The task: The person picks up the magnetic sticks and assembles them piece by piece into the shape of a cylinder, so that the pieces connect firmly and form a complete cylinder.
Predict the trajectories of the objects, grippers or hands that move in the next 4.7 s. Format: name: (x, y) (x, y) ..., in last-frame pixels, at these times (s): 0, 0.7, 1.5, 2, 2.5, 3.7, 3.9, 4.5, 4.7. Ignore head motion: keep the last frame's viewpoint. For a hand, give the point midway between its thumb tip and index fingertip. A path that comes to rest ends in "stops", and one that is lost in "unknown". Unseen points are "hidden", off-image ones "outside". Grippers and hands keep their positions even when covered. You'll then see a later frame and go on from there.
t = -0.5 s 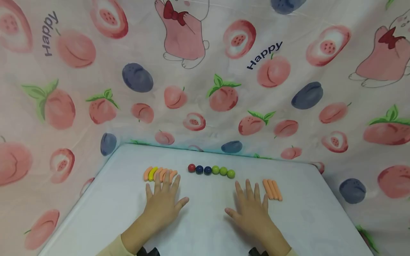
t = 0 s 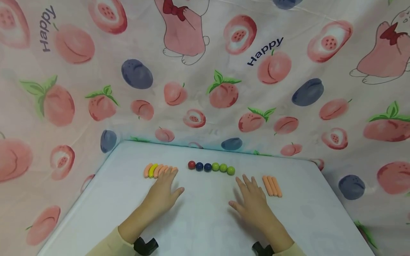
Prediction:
peach curved magnetic stick: (174, 170) (173, 171) (181, 184) (188, 193) (196, 201) (207, 215) (207, 214) (213, 208) (213, 209)
green magnetic ball: (231, 171) (231, 171) (230, 172) (227, 182) (215, 198) (205, 200) (203, 200) (200, 202) (202, 205)
left hand: (182, 178) (175, 170) (182, 184) (192, 193) (199, 201) (202, 197) (205, 199) (203, 204) (203, 206)
right hand: (234, 189) (233, 173) (231, 171) (227, 182) (216, 197) (209, 198) (208, 198) (209, 209) (210, 209)

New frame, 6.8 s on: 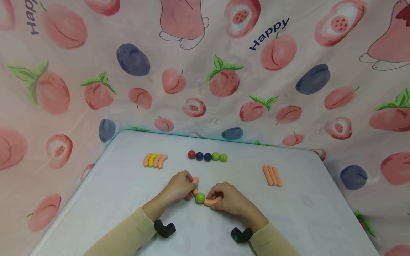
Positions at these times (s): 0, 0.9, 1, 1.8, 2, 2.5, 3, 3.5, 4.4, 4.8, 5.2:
peach curved magnetic stick: (213, 202) (209, 206) (207, 207) (208, 208) (208, 208) (208, 208) (208, 208) (208, 208) (202, 207) (202, 205) (201, 203)
green magnetic ball: (200, 198) (198, 201) (197, 200) (196, 201) (196, 201) (196, 201) (196, 201) (196, 201) (197, 193) (200, 191) (202, 188)
peach curved magnetic stick: (195, 185) (197, 186) (197, 186) (196, 186) (196, 186) (197, 185) (199, 185) (201, 186) (206, 184) (211, 184) (214, 186)
green magnetic ball: (224, 157) (224, 157) (224, 157) (223, 158) (223, 158) (219, 170) (212, 182) (211, 183) (218, 186) (222, 188) (224, 190)
left hand: (197, 184) (199, 184) (200, 185) (199, 185) (199, 185) (200, 185) (203, 185) (204, 185) (195, 169) (193, 155) (194, 155)
right hand: (209, 203) (207, 204) (209, 200) (225, 156) (224, 156) (220, 169) (213, 181) (212, 182) (217, 184) (222, 186) (224, 189)

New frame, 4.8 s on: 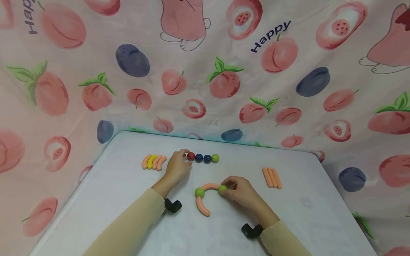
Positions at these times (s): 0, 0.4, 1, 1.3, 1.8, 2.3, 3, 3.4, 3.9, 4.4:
peach curved magnetic stick: (202, 208) (202, 206) (196, 202) (192, 200) (188, 195) (190, 191) (200, 188) (201, 187) (206, 184) (208, 183)
green magnetic ball: (200, 193) (202, 190) (203, 189) (201, 188) (200, 188) (203, 189) (212, 191) (213, 193) (217, 193) (218, 193)
peach curved magnetic stick: (211, 186) (214, 188) (215, 189) (213, 192) (211, 195) (211, 199) (217, 204) stops
green magnetic ball: (222, 190) (225, 192) (224, 198) (220, 203) (214, 210) (208, 214) (209, 216) (209, 215) (207, 212) (204, 210)
red magnetic ball: (191, 156) (190, 157) (187, 163) (187, 170) (185, 177) (192, 179) (202, 177) (201, 174) (193, 179) (198, 185)
left hand: (192, 156) (194, 156) (190, 161) (189, 168) (188, 176) (194, 177) (204, 174) (202, 172) (196, 178) (200, 183)
right hand: (221, 188) (224, 191) (223, 196) (221, 200) (216, 205) (213, 210) (214, 184) (206, 185) (209, 183) (213, 183)

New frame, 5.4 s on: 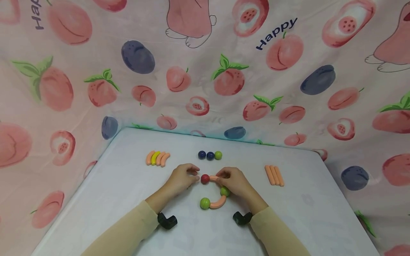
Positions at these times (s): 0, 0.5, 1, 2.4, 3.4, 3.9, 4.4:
peach curved magnetic stick: (215, 178) (218, 179) (221, 180) (223, 184) stops
green magnetic ball: (225, 191) (227, 193) (229, 195) (229, 199) stops
red magnetic ball: (205, 179) (208, 178) (211, 179) (213, 181) stops
peach curved magnetic stick: (164, 159) (166, 156) (172, 165) (204, 184) (204, 188) stops
left hand: (200, 173) (173, 158) (171, 165) (205, 184) (205, 186) stops
right hand: (217, 178) (220, 179) (223, 181) (225, 184) (228, 206) stops

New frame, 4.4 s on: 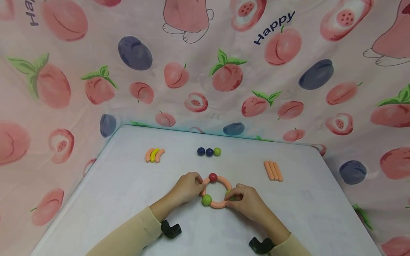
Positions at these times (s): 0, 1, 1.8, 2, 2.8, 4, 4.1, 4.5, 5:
left hand: (206, 185) (207, 183) (216, 201) (215, 203) (215, 203) (206, 185) stops
right hand: (226, 201) (230, 185) stops

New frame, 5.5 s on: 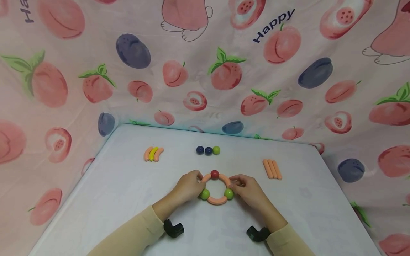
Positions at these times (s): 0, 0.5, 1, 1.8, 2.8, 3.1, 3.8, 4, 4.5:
peach straight magnetic stick: (277, 169) (277, 169) (277, 170) (276, 170) (241, 165) (229, 164) (217, 164) stops
left hand: (206, 182) (205, 181) (205, 180) (205, 181) (204, 179) (204, 180) (204, 181) (204, 179) (215, 169)
right hand: (231, 182) (258, 169) (280, 166) (278, 169) (241, 166) (228, 165) (217, 165) stops

